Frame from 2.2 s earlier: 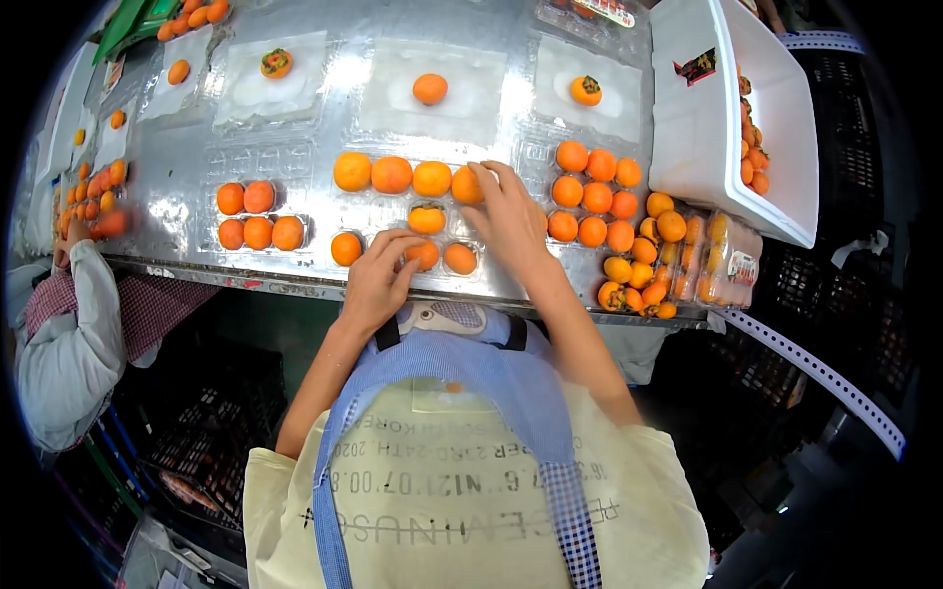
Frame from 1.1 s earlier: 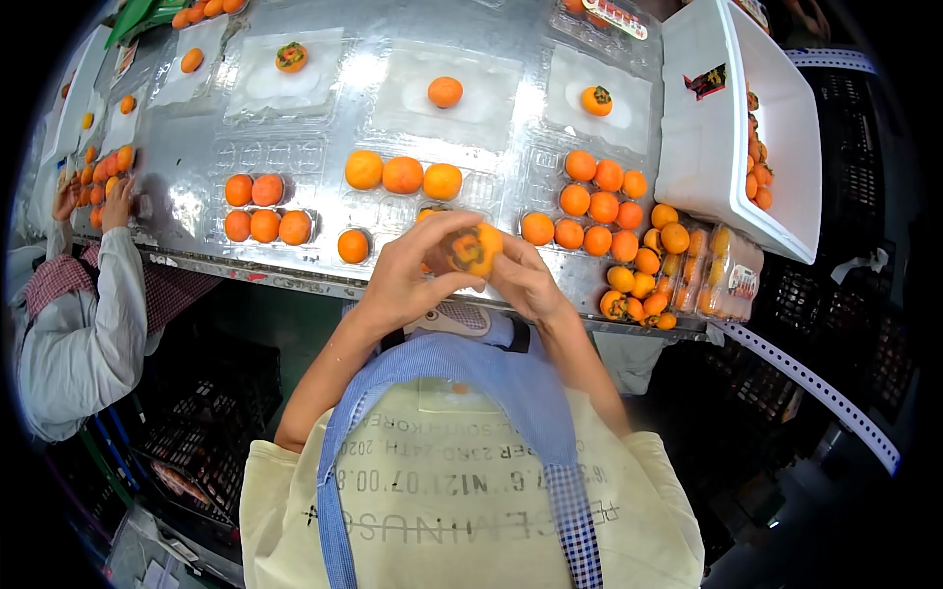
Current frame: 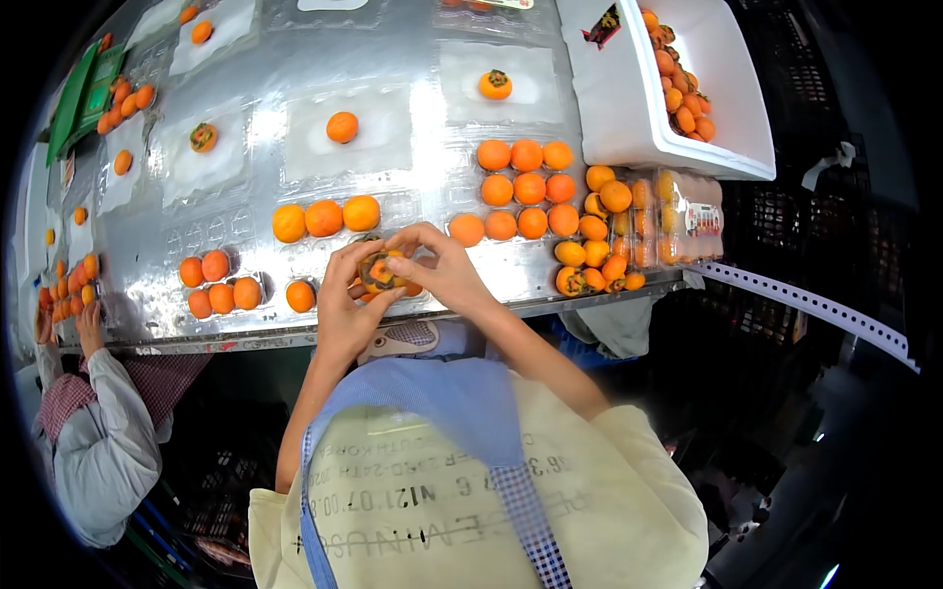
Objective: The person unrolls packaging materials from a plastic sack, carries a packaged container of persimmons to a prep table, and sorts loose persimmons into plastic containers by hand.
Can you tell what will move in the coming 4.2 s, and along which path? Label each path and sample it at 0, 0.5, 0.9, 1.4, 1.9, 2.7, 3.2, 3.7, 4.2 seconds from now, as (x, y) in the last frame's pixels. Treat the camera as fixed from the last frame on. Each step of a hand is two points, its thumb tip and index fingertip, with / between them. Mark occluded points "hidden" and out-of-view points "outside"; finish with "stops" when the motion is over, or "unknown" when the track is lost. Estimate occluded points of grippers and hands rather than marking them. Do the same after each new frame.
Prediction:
yellow-orange persimmon: (382, 269) (393, 263) (399, 267) (427, 232) (441, 215) (393, 302) (394, 309) (388, 305) (371, 299)
left hand: (400, 291)/(382, 244) (363, 251)/(400, 248) (381, 257)/(407, 256) (386, 261)/(393, 249) (381, 266)/(392, 249) (399, 273)/(408, 281) (387, 277)/(399, 279) (383, 273)/(395, 281) (372, 273)/(386, 275)
right hand: (390, 264)/(389, 249) (396, 294)/(405, 240) (394, 294)/(404, 241) (426, 254)/(432, 210) (443, 237)/(446, 194) (534, 243)/(539, 208) (501, 239)/(511, 219) (496, 246)/(504, 218) (508, 241)/(524, 206)

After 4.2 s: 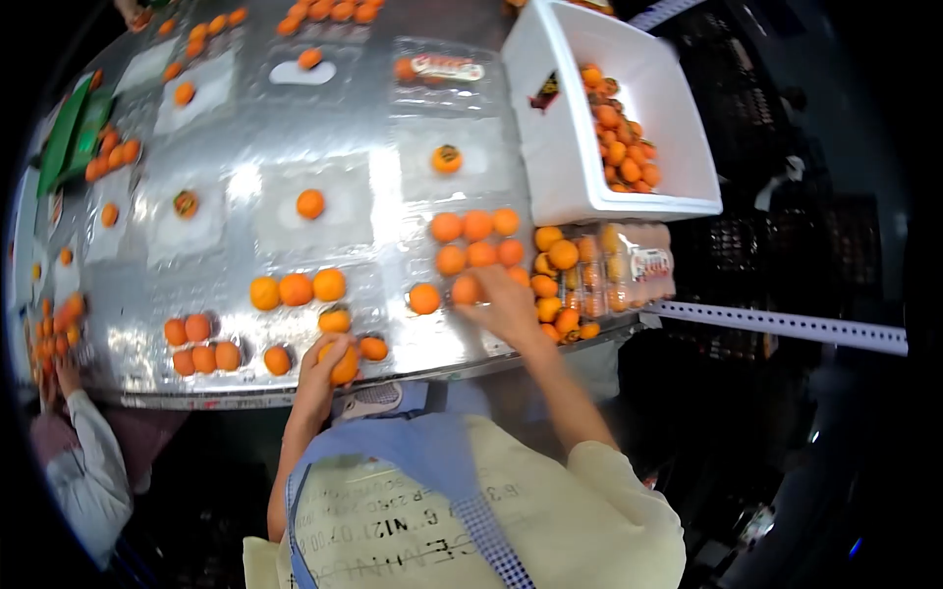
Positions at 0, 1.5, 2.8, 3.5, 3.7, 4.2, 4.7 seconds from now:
yellow-orange persimmon: (340, 364) (401, 336) (455, 292) stops
orange persimmon: (466, 290) (417, 265) (417, 265) (417, 265) (416, 265) (416, 267) (390, 295)
left hand: (341, 340)/(353, 342) (360, 321)/(378, 313) (367, 338)/(374, 331) unknown
right hand: (461, 307)/(474, 274) (403, 359)/(404, 312) (460, 308)/(459, 278) (454, 268)/(450, 251) (424, 270)/(424, 251) (423, 276)/(417, 251) (396, 313)/(395, 275)

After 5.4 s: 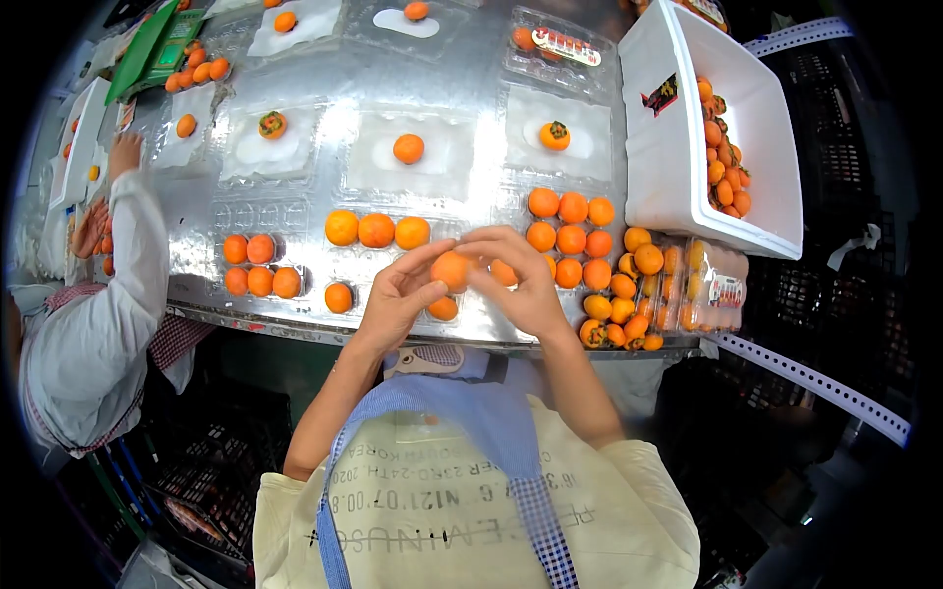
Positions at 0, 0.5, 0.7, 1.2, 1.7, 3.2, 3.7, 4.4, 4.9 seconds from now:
orange persimmon: (451, 271) (499, 227) (530, 199) (510, 199) stops
small orange persimmon: (405, 302) (405, 302) (405, 302) (405, 302) (405, 302) hidden hidden hidden (376, 320)
left hand: (444, 283)/(449, 242) (432, 259)/(436, 239) (415, 265)/(423, 255) (407, 270)/(415, 263) (390, 265)/(397, 257) (320, 290)/(322, 284) (368, 292)/(368, 283) (369, 294)/(369, 286) (387, 311)/(383, 283)
right hand: (465, 287)/(463, 247) (497, 248)/(508, 212) (526, 215)/(534, 186) (513, 209)/(511, 186) (513, 213)/(512, 185) (409, 322)/(401, 299) (411, 327)/(398, 302) (401, 329)/(394, 303) (375, 333)/(371, 298)

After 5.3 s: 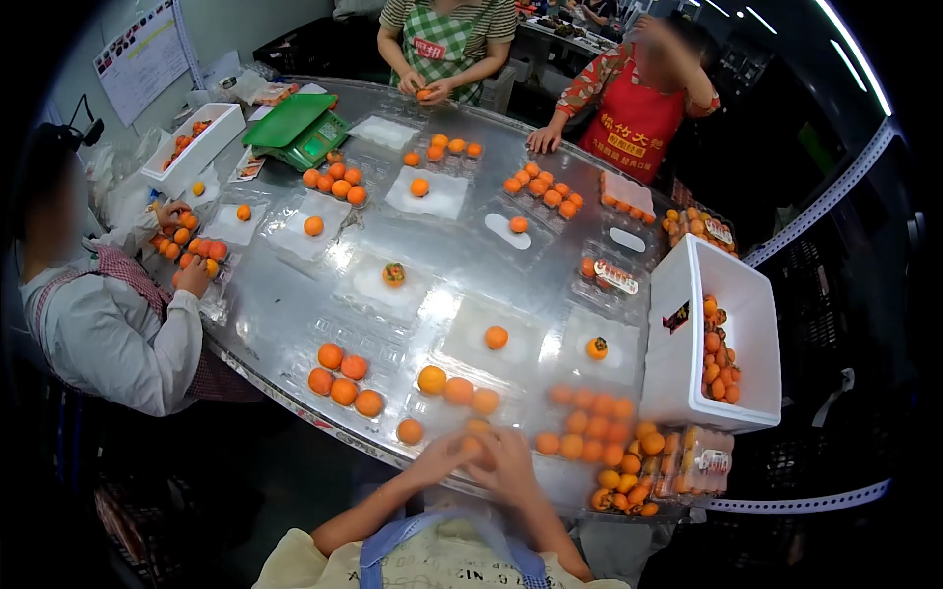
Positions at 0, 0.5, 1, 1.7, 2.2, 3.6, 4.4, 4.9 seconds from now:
small orange persimmon: (471, 446) (493, 443) (515, 440) (518, 441) (517, 440) (516, 430) (567, 417) hidden
left hand: (476, 450)/(481, 434) (500, 450)/(498, 438) (497, 432)/(510, 435) (505, 442)/(514, 426) (506, 452)/(512, 423) (504, 437)/(505, 415) (508, 432)/(509, 419) (452, 406)/(455, 399)
right hand: (469, 463)/(475, 430) (499, 466)/(506, 435) (509, 458)/(523, 423) (520, 444)/(522, 430) (532, 438)/(526, 427) (504, 449)/(521, 417) (556, 426)/(575, 402) (690, 376)/(705, 368)

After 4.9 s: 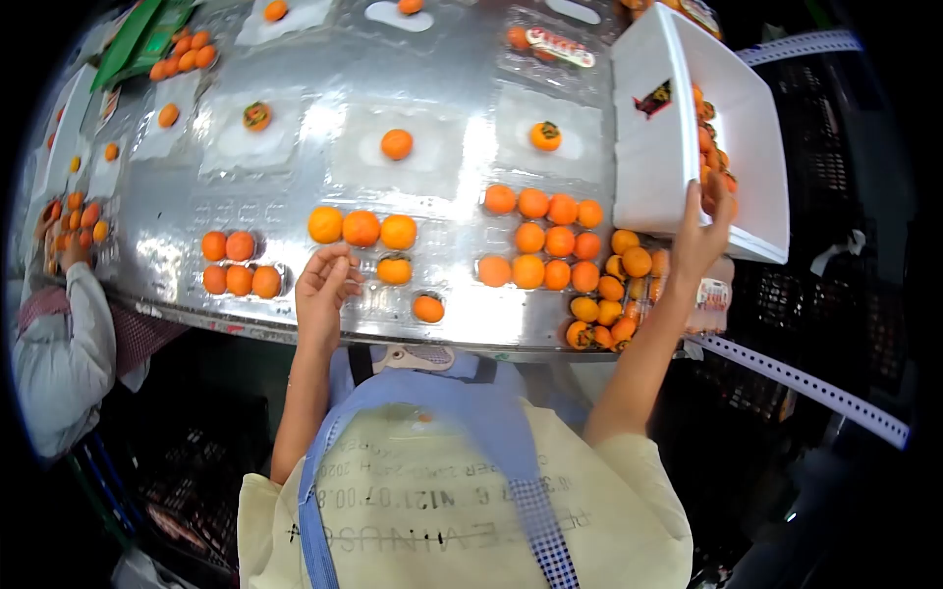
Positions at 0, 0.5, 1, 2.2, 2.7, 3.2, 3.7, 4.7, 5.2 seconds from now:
large orange persimmon: (361, 228) (361, 228) (361, 228) (360, 229) (367, 233) (384, 262) (408, 264) hidden hidden
left hand: (343, 261)/(348, 249) (297, 291)/(298, 283) (302, 300)/(303, 295) (341, 306)/(318, 284) (333, 281)/(329, 257) (352, 253)/(373, 242) (372, 262)/(389, 250) (299, 283)/(302, 275) (398, 317)/(393, 278)
right hand: (688, 184)/(709, 175) (421, 287)/(420, 264) (391, 284)/(393, 252) (371, 249)/(369, 225) (357, 260)/(368, 213) (383, 276)/(386, 240) (407, 283)/(413, 238) (429, 314)/(429, 291) (431, 315)/(431, 290)

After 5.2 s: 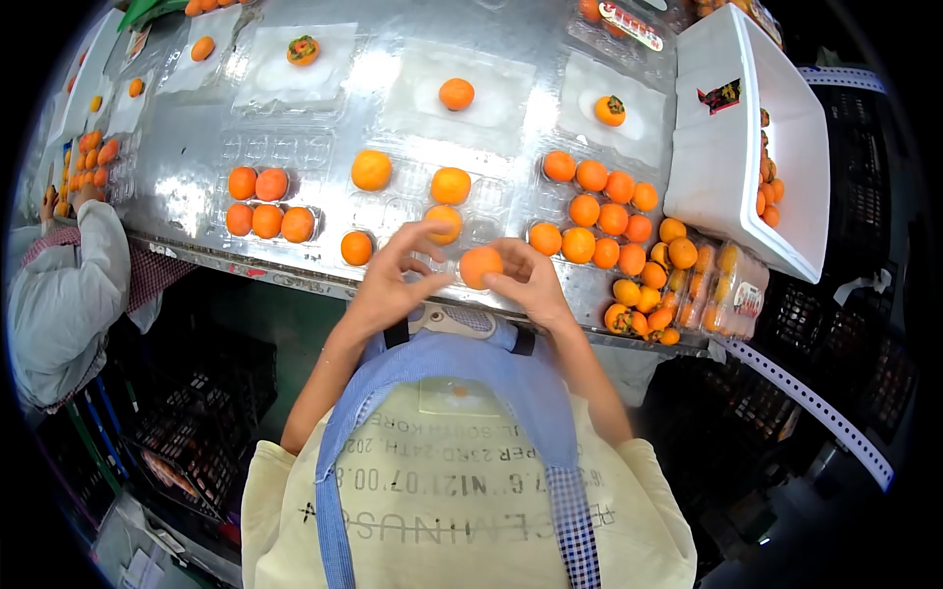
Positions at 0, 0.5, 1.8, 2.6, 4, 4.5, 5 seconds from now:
small orange persimmon: (480, 267) (476, 259) (417, 276) (432, 268) hidden hidden hidden
left hand: (448, 276)/(447, 232) (468, 288)/(471, 239) (402, 222)/(444, 277) (415, 220)/(449, 265) (370, 263)/(345, 235) (366, 265)/(352, 237) (330, 245)/(336, 229)
right hand: (482, 278)/(482, 250) (467, 285)/(483, 235) (483, 251)/(467, 243) (443, 284)/(440, 243) (777, 194)/(780, 194) (778, 201)/(778, 198) (775, 211)/(781, 206)

